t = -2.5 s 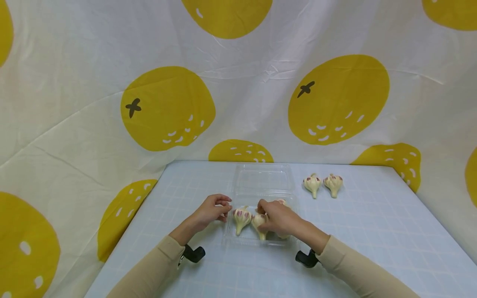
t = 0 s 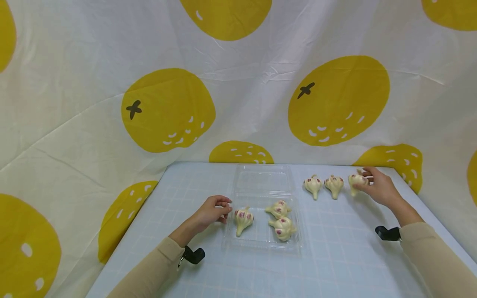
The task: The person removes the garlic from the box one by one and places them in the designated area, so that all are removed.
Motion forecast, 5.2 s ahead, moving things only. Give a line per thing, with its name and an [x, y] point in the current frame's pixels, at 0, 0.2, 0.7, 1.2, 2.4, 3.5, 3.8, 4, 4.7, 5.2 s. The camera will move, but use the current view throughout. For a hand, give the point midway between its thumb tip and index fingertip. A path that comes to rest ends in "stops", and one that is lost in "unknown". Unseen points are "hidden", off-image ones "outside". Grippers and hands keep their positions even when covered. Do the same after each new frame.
right hand: [359, 177] [360, 181] [359, 184] [361, 184] [342, 178] [274, 212] [259, 220] [253, 222] [240, 225] [238, 226]

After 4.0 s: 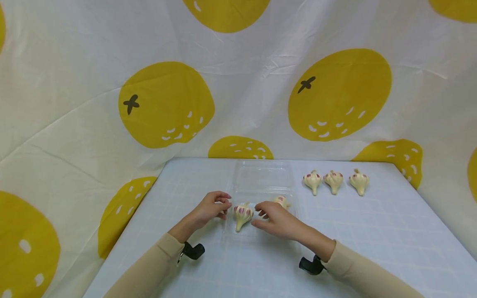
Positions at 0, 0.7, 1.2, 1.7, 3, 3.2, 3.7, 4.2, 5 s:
white garlic bulb with purple marks: [242, 214] [241, 218] [242, 219] [257, 206] [312, 200] [315, 202] [317, 203] stops
right hand: [252, 218] [240, 221] [238, 222] [252, 207] [310, 197] [313, 199] [317, 203] [322, 200] [297, 214]

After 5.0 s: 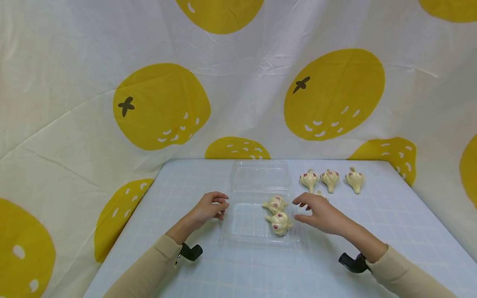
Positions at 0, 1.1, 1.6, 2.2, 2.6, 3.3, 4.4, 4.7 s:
white garlic bulb with purple marks: [279, 223] [256, 227] [256, 227] [257, 225] [259, 209] [294, 192] [342, 198] [341, 200]
right hand: [294, 213] [259, 228] [254, 230] [253, 229] [256, 212] [294, 193] [341, 195] [339, 198]

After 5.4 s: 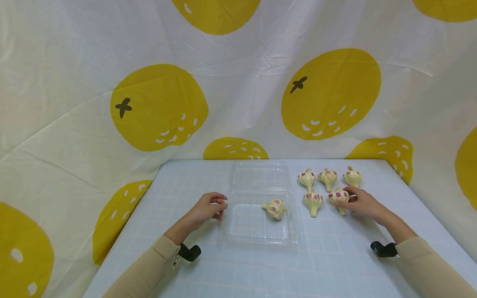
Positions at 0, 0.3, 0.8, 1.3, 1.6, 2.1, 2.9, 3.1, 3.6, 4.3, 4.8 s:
white garlic bulb with purple marks: [274, 209] [274, 209] [274, 209] [274, 209] [274, 209] [274, 209] [250, 206] [243, 210] [240, 213] [240, 218] [269, 198]
right hand: [340, 199] [347, 198] [347, 195] [317, 199] [299, 208] [282, 214] [257, 212] [250, 214] [241, 217] [235, 215] [267, 197]

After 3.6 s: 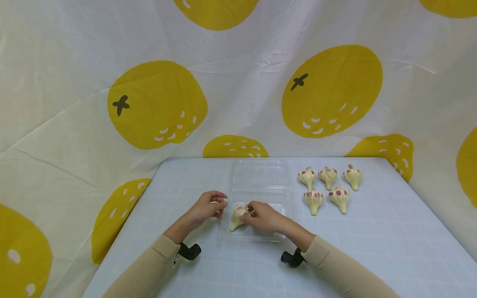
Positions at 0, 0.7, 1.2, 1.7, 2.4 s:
white garlic bulb with purple marks: [240, 214] [239, 217] [269, 199] [319, 189] [362, 189]
right hand: [242, 217] [235, 215] [267, 196] [319, 185] [363, 184]

